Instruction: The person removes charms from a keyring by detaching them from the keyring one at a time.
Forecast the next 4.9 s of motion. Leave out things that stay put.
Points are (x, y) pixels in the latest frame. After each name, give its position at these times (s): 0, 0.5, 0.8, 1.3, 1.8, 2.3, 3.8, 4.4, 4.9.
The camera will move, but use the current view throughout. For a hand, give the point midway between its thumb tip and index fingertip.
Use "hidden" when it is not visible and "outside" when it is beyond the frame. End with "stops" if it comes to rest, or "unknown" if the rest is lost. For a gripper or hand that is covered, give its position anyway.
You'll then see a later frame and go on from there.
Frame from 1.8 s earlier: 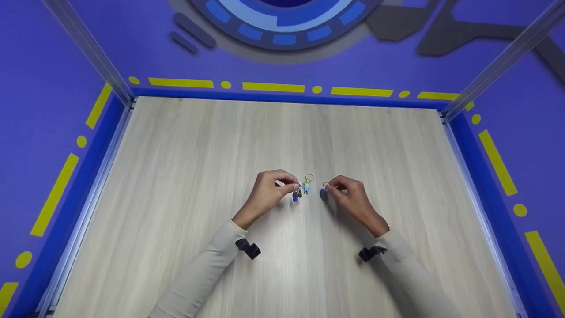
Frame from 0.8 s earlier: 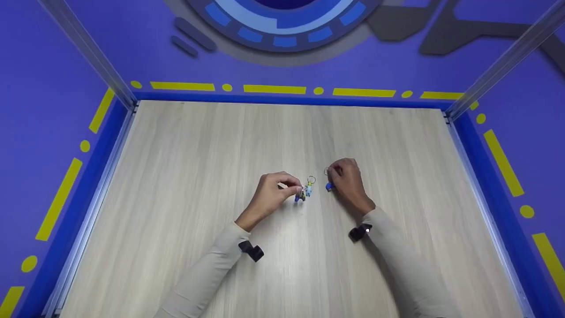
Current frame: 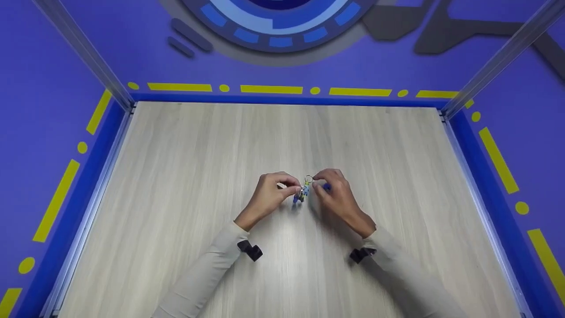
keyring with dark blue charm: (298, 196) (300, 197) (301, 196) (301, 195) (301, 196) (304, 197) stops
olive-brown and blue charm: (302, 197) hidden hidden hidden hidden (310, 200) hidden hidden (314, 200)
left hand: (304, 192) (306, 192) (306, 191) (305, 191) (304, 192) (305, 194) (310, 203) stops
right hand: (317, 185) (306, 194) (306, 195) (310, 195) (315, 193) (317, 193) (314, 200) (314, 200) (319, 196)

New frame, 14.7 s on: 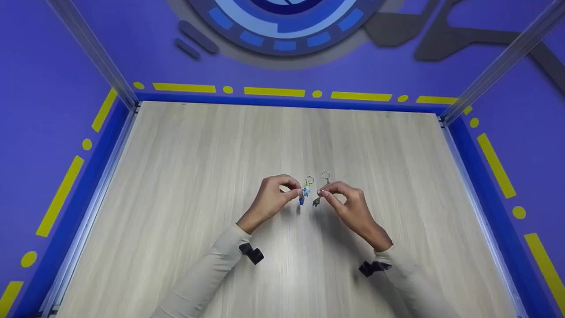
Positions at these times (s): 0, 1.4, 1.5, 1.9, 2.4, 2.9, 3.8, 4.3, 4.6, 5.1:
olive-brown and blue charm: (316, 201) (340, 194) (340, 194) (339, 189) (340, 185) (340, 185) (340, 186) hidden hidden hidden
right hand: (324, 196) (349, 182) (349, 180) (347, 176) (346, 172) (345, 172) (338, 178) (332, 183) (327, 186) (319, 190)

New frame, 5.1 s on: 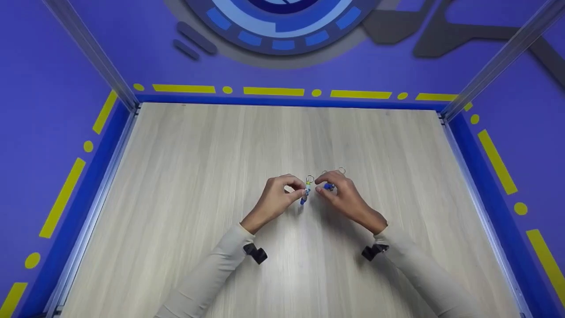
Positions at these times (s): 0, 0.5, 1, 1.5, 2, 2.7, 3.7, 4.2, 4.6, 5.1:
right hand: (319, 189) (311, 193) (311, 198) (315, 196) (315, 195) (316, 193) (319, 192) (317, 194) (316, 196) (320, 193)

